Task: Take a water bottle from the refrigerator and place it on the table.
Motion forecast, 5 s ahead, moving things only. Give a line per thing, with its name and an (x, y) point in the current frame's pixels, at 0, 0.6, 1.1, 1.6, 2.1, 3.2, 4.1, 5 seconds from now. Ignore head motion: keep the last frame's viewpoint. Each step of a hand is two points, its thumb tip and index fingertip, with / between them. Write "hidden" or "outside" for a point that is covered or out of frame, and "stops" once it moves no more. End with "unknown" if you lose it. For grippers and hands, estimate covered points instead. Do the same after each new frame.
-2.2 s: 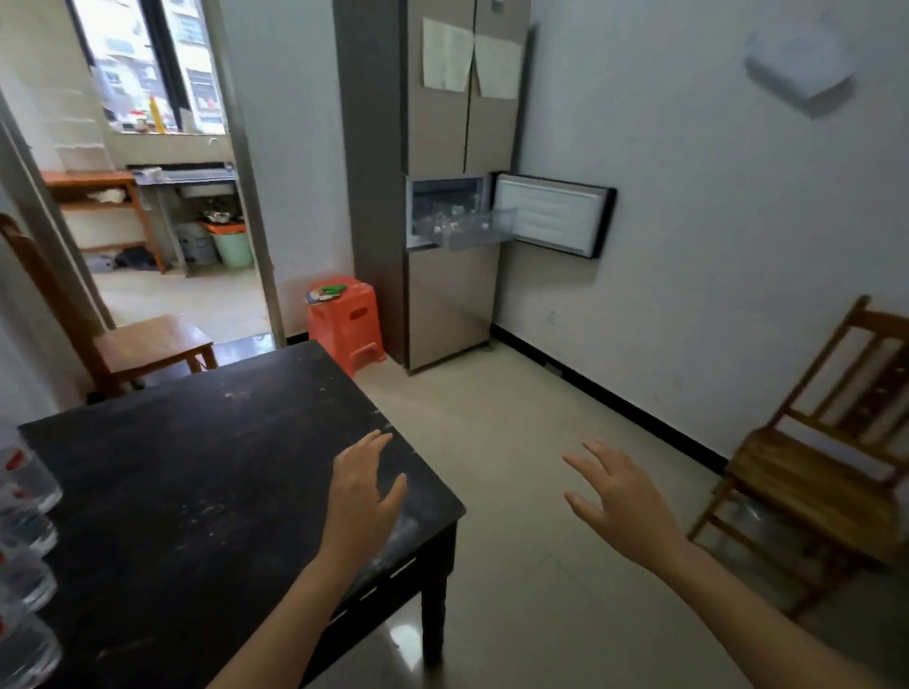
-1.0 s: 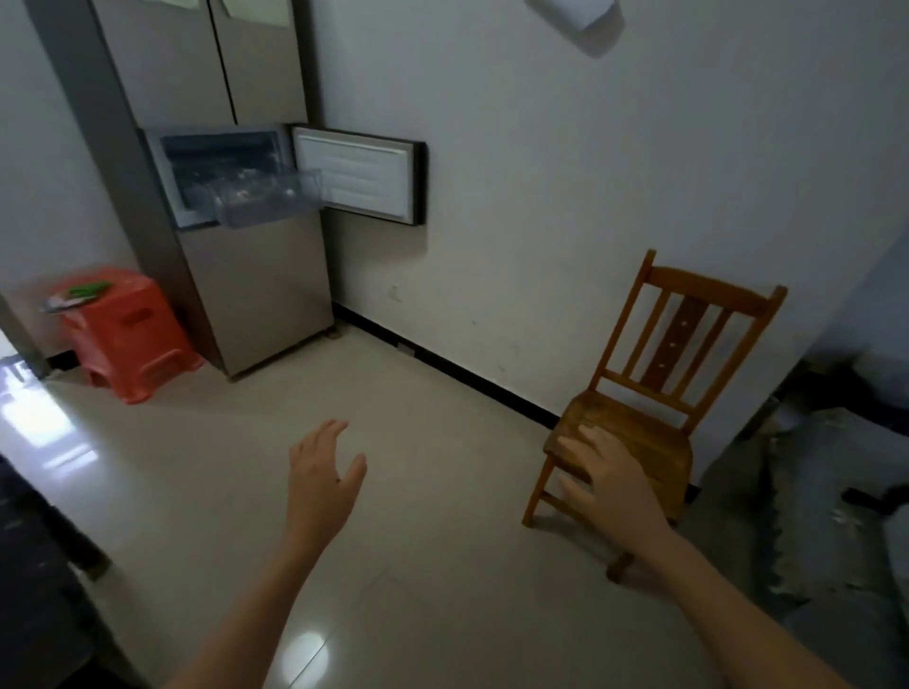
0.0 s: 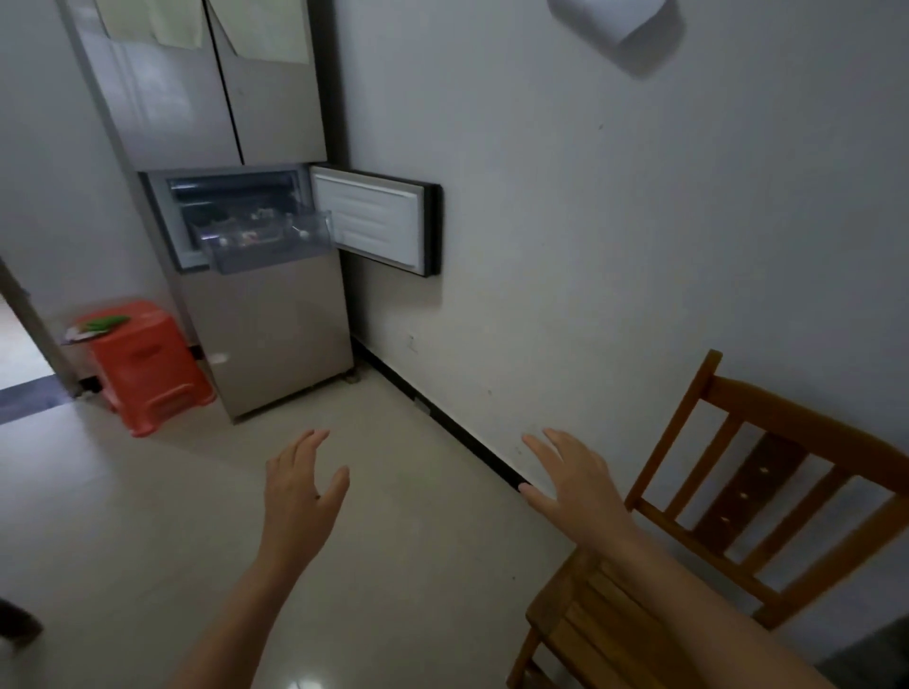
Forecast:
left hand: (343, 470)/(325, 438) (316, 377)/(295, 359) (295, 316)/(279, 318) (287, 264)/(272, 267) (273, 263)/(257, 270) (234, 213)/(226, 218) (222, 217)/(214, 224) (223, 216)/(216, 223)
right hand: (523, 483)/(523, 426) (449, 365)/(452, 340) (391, 307)/(394, 293) (368, 251)/(362, 246) (339, 253)/(334, 239) (279, 204)/(276, 198) (252, 237)/(231, 230) (260, 236)/(243, 228)

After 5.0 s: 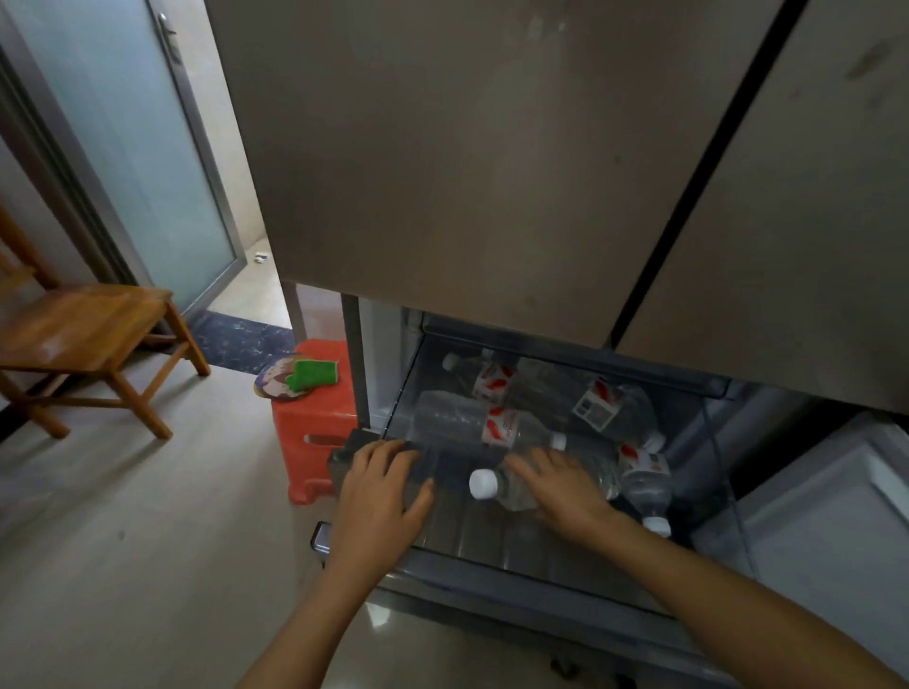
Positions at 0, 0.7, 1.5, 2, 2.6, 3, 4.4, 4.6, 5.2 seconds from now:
clear water bottle with red and white label: (547, 482) (672, 539) (656, 535) (656, 531) (644, 525) (528, 458) outside outside hidden
clear water bottle with red and white label: (483, 425) (487, 424) (478, 440) (512, 453) (461, 459) (241, 437) outside hidden hidden
left hand: (430, 480)/(418, 462) (517, 450)/(538, 405) (496, 466)/(533, 435) (528, 475)/(538, 416) (477, 457)/(444, 413) (232, 425)/(141, 390) unknown
right hand: (528, 501)/(503, 449) (637, 530)/(706, 475) (627, 536)/(683, 470) (627, 534)/(687, 465) (611, 534)/(664, 458) (476, 500)/(543, 387) outside outside unknown

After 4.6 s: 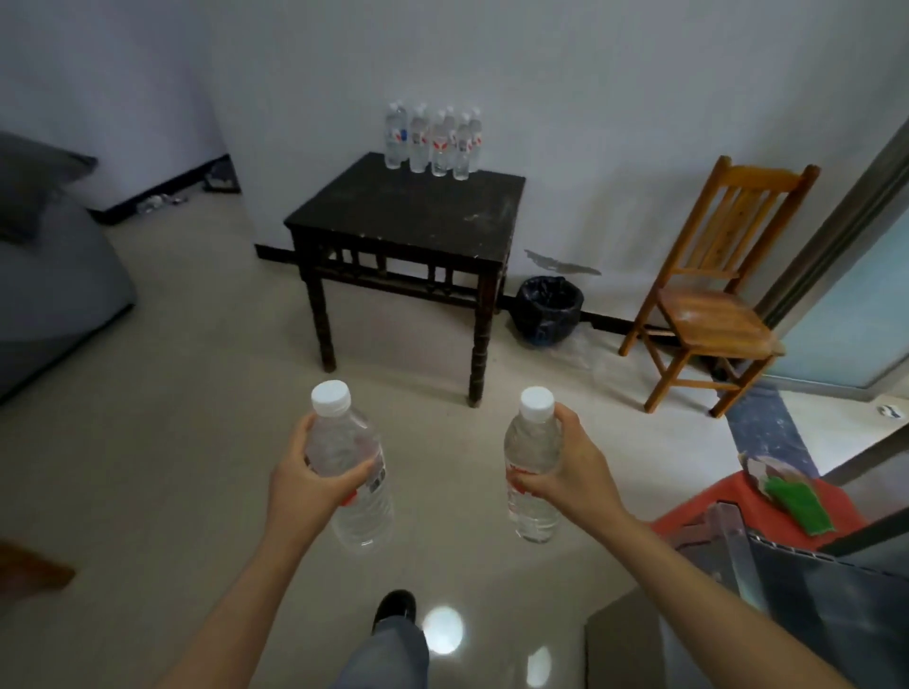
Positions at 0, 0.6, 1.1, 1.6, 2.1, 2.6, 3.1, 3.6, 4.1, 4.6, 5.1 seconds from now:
clear water bottle with red and white label: (534, 466) (283, 445) (129, 367) (128, 255) (85, 216) (78, 186) (148, 147) (170, 142) (180, 128) (228, 137) (295, 135)
clear water bottle with red and white label: (349, 467) (16, 547) outside outside outside outside (34, 137) (83, 138) (103, 110) (180, 117) (253, 112)
left hand: (386, 467)/(336, 408) (38, 515)/outside outside outside outside outside (34, 121)/(25, 113) (80, 118)/(80, 121) (96, 90)/(104, 95) (182, 108)/(186, 101) (251, 99)/(262, 101)
right hand: (504, 473)/(536, 402) (248, 459)/(271, 380) (90, 376)/(129, 307) (98, 260)/(118, 212) (61, 219)/(78, 179) (58, 186)/(85, 154) (131, 147)/(155, 122) (157, 140)/(180, 120) (171, 126)/(197, 110) (219, 135)/(246, 123) (288, 131)/(313, 122)

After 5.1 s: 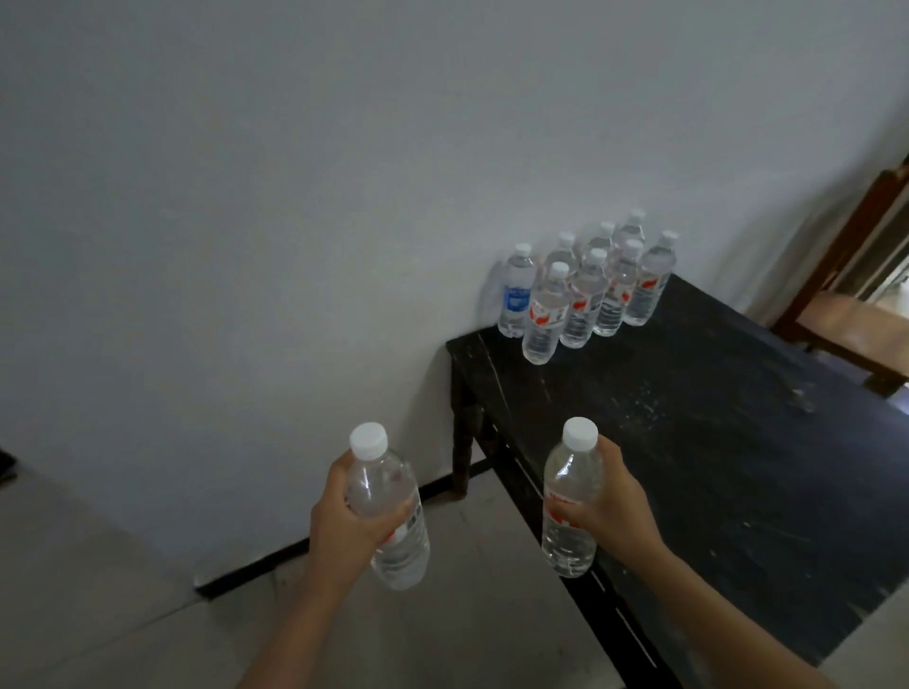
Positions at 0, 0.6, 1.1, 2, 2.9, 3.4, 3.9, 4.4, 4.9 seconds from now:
clear water bottle with red and white label: (572, 499) (623, 407) (661, 396) (635, 317) (619, 323) (617, 326) (617, 326) (617, 326) hidden
clear water bottle with red and white label: (388, 509) (499, 364) (569, 345) (577, 339) (575, 341) (574, 342) (574, 342) (574, 342) hidden
left hand: (419, 504)/(368, 447) (518, 362)/(497, 324) (583, 349)/(574, 316) (596, 345)/(584, 305) (600, 346)/(580, 305) (550, 333)/(538, 304) (567, 321)/(570, 303) (568, 390)/(606, 382) (457, 660)/(543, 667)
right hand: (547, 502)/(581, 433) (600, 403)/(646, 364) (635, 390)/(693, 359) (616, 310)/(654, 283) (603, 328)/(638, 294) (638, 346)/(659, 319) (661, 379)/(692, 364) (585, 597)/(650, 612) outside

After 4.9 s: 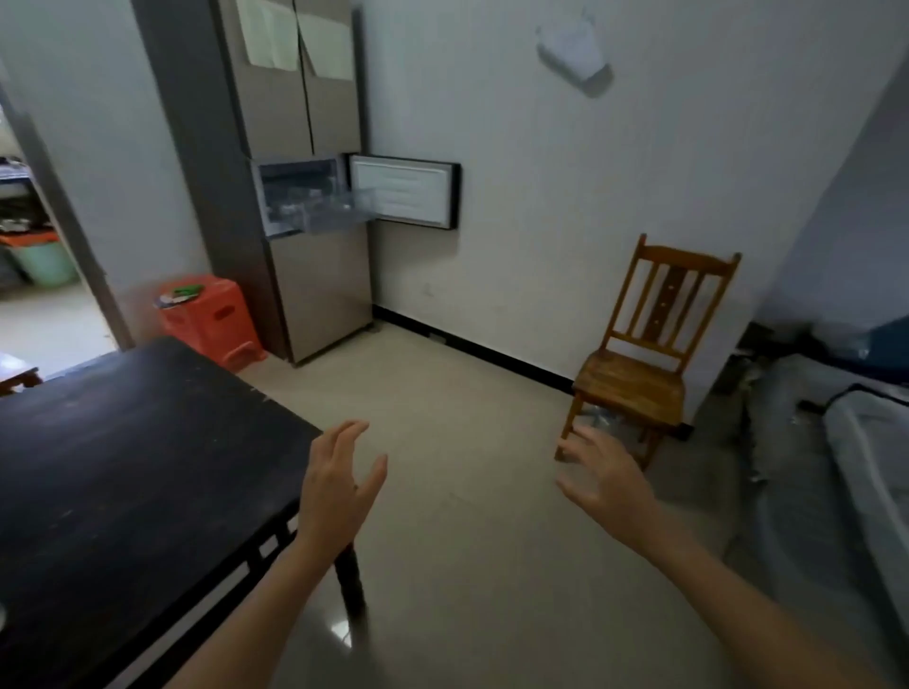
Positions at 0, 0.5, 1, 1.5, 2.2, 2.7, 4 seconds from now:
left hand: (384, 455)/(367, 431) (596, 470)/(560, 445) (610, 424)/(583, 415) (621, 348)/(596, 349) (660, 303)/(635, 308) (586, 276)/(568, 277) (450, 229)/(438, 230)
right hand: (553, 480)/(557, 458) (765, 519)/(764, 482) (763, 452)/(760, 423) (717, 369)/(716, 345) (702, 325)/(692, 317) (614, 287)/(605, 275) (477, 239)/(467, 229)

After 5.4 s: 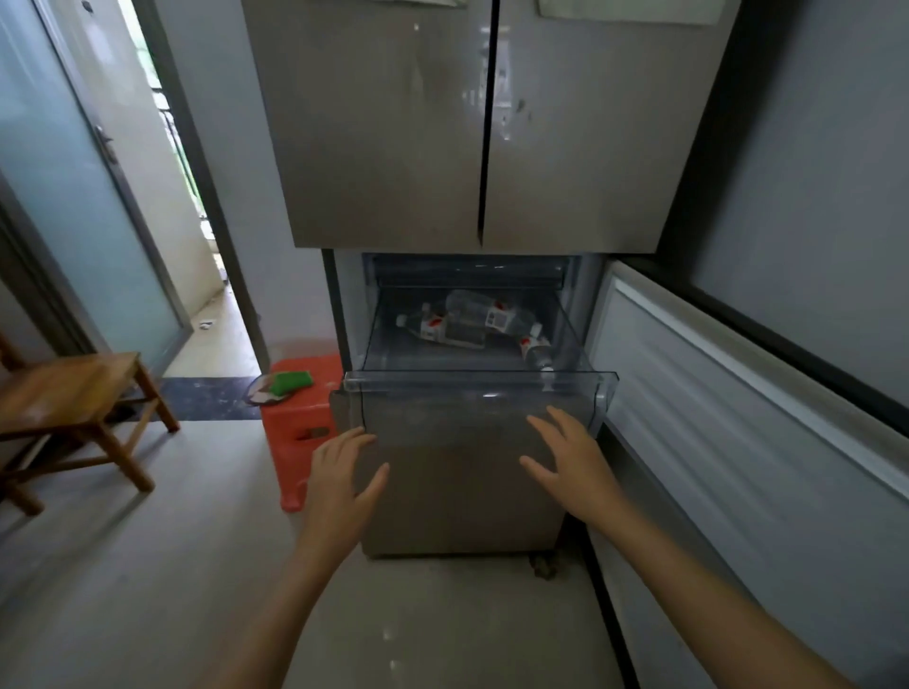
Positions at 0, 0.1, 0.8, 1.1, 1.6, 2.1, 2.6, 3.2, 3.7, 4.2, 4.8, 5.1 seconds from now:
clear water bottle with red and white label: (493, 314) (493, 314) (493, 314) (493, 314) (490, 313) (493, 316) (472, 344) (421, 328) (409, 328) stops
clear water bottle with red and white label: (537, 351) (537, 351) (537, 351) (537, 351) (537, 351) (537, 351) (537, 351) (531, 341) (534, 351) (515, 332) (545, 340) (533, 338)
left hand: (388, 464)/(376, 443) (407, 450)/(393, 430) (420, 352)/(407, 346) (410, 363)/(402, 368) (408, 358)/(398, 368) (406, 359)/(396, 368) (481, 363)/(463, 314) (436, 348)/(408, 326) (426, 350)/(398, 321) (420, 348)/(387, 325) stops
right hand: (521, 452)/(529, 407) (526, 433)/(534, 392) (524, 359)/(531, 331) (510, 346)/(518, 326) (496, 331)/(508, 309) (500, 334)/(515, 309) (500, 367)/(479, 324) (545, 351)/(516, 341) (568, 383)/(549, 369) (500, 341)/(503, 316) (532, 331)/(559, 317) (518, 329)/(540, 310)

